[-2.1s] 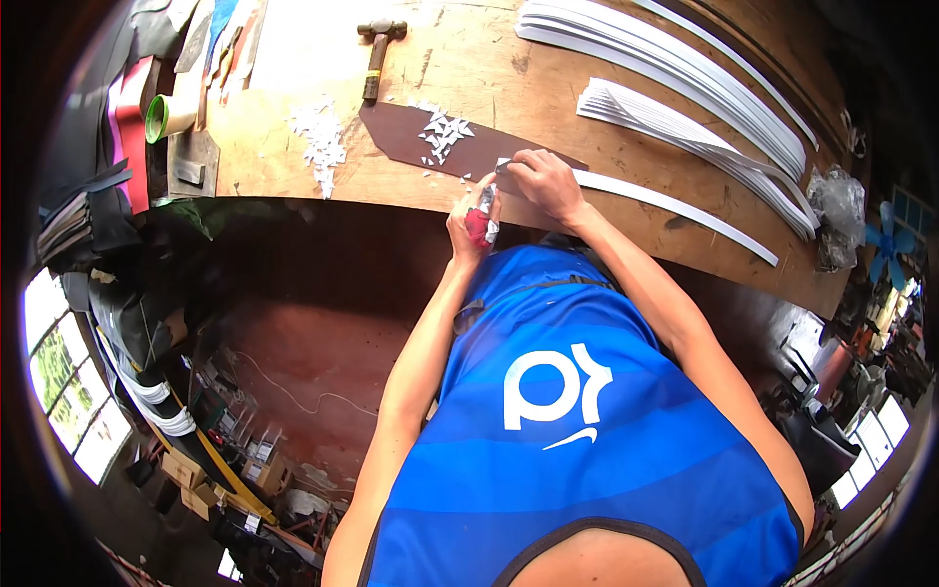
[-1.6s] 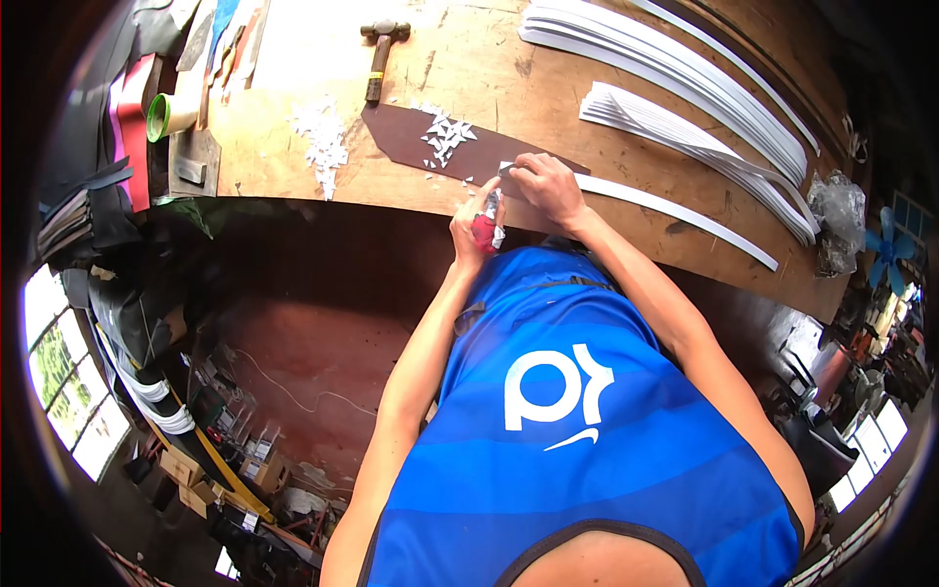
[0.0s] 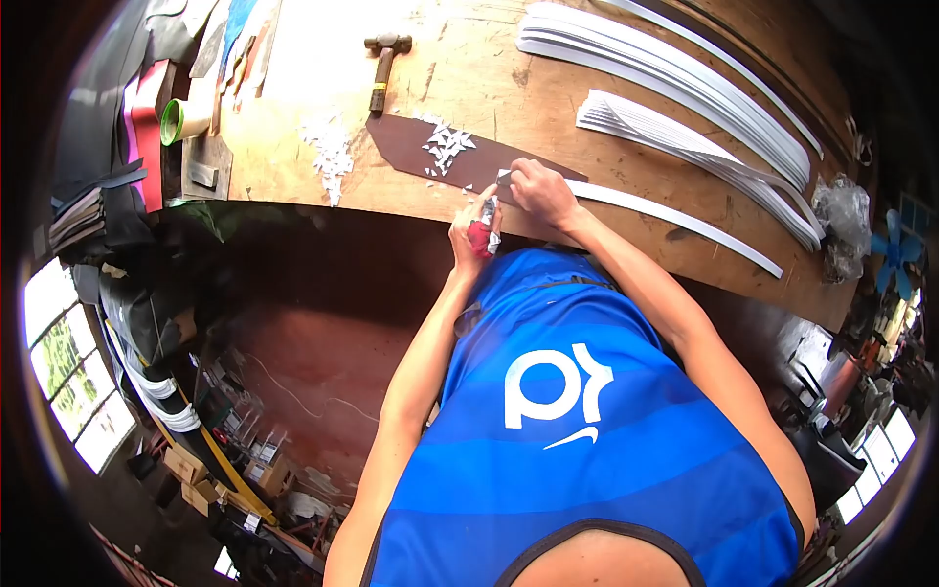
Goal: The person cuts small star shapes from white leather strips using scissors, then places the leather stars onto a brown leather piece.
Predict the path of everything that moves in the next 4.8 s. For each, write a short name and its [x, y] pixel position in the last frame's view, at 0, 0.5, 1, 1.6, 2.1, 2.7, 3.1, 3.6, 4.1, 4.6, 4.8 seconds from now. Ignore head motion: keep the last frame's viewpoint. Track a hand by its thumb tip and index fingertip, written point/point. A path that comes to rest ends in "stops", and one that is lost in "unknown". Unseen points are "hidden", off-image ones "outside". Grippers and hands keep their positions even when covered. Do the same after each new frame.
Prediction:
red-handled cutting knife: [483, 226] [484, 230] [488, 232] [455, 212] [451, 197] [450, 197] [462, 194] [460, 194] [469, 186] [461, 191] [454, 195]
left hand: [499, 207]/[492, 185] [497, 207]/[494, 188] [502, 212]/[499, 190] [475, 206]/[478, 182] [475, 193]/[485, 180] [471, 199]/[487, 179] [483, 194]/[503, 172] [479, 195]/[498, 173] [481, 190]/[497, 177] [475, 195]/[493, 179] [470, 197]/[486, 181]
right hand: [514, 186]/[516, 181] [514, 188]/[515, 182] [538, 192]/[523, 182] [511, 186]/[514, 183] [512, 189]/[509, 180] [509, 188]/[509, 180] stops

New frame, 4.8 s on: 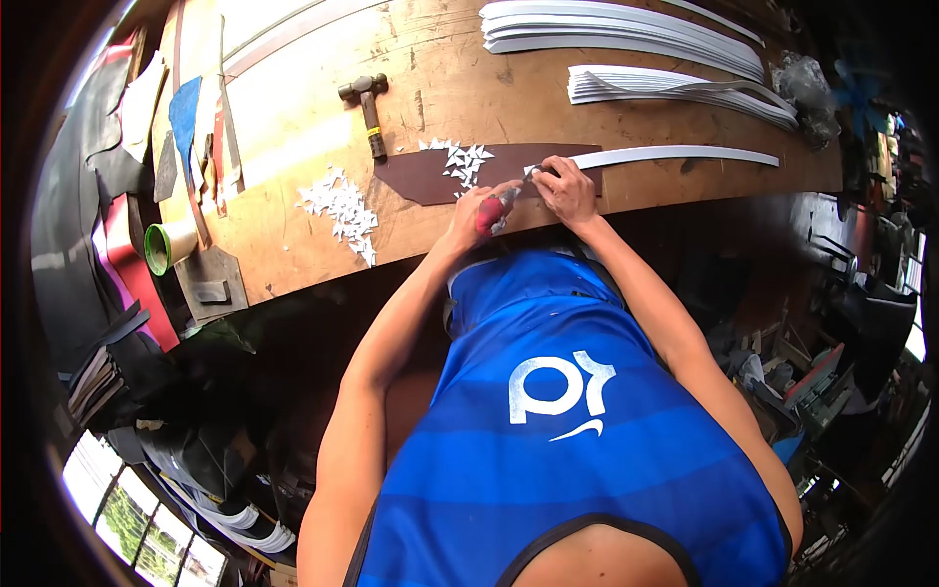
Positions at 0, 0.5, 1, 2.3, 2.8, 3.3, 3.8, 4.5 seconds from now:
red-handled cutting knife: [494, 207] [485, 198] [495, 190] [544, 229] [558, 227] [551, 221] [564, 227] [538, 183]
left hand: [509, 204]/[520, 183] [512, 185]/[515, 173] [522, 184]/[527, 172] [545, 205]/[530, 197] [551, 206]/[535, 197] [544, 197]/[530, 189] [559, 204]/[545, 197] [524, 184]/[529, 160]
right hand: [537, 179]/[538, 176] [543, 179]/[539, 175] [549, 180]/[540, 176] [544, 182]/[542, 180] [547, 178]/[534, 177] [548, 180]/[534, 178] [545, 180]/[535, 179] [602, 137]/[594, 127]

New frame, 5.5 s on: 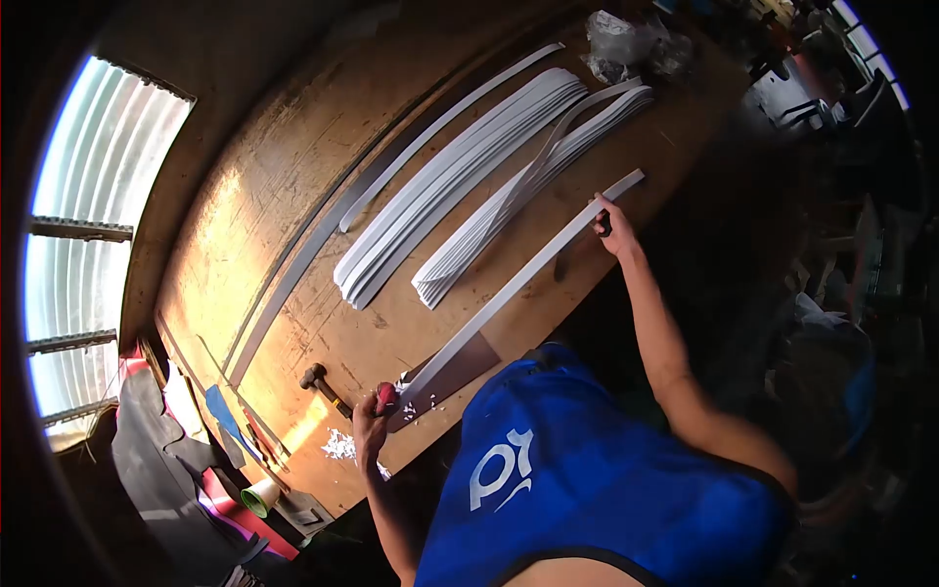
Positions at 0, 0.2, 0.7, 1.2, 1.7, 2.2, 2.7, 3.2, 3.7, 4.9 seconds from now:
red-handled cutting knife: [384, 396] [364, 378] [334, 278] [379, 272] [451, 280] [397, 366] [438, 353] [389, 402] [418, 425] [459, 422]
white leather strip: [525, 274] [516, 245] [463, 150] [444, 161] stops
white leather strip: [531, 173] [531, 173] [531, 173] [535, 179] [518, 170] [495, 223] [562, 241] [543, 261] [536, 268] [533, 279]
small dark metal template: [603, 223] [624, 166] [591, 194] [556, 224] [519, 255] [557, 163] [658, 174] [509, 294] [447, 362] [445, 381]
left hand: [394, 403]/[392, 395] [375, 385]/[373, 378] [339, 284]/[338, 279] [385, 276]/[378, 279] [449, 290]/[439, 290] [407, 375]/[405, 372] [440, 364]/[438, 363] [404, 392]/[399, 395] [424, 408]/[411, 401] [450, 404]/[441, 396]
right hand: [598, 194]/[595, 197] [616, 142]/[609, 141] [550, 75]/[557, 83] [533, 160]/[552, 178] [491, 226]/[496, 247] [549, 136]/[543, 135] [646, 148]/[649, 155] [510, 298]/[498, 291] [458, 361]/[438, 357] [459, 376]/[450, 377]

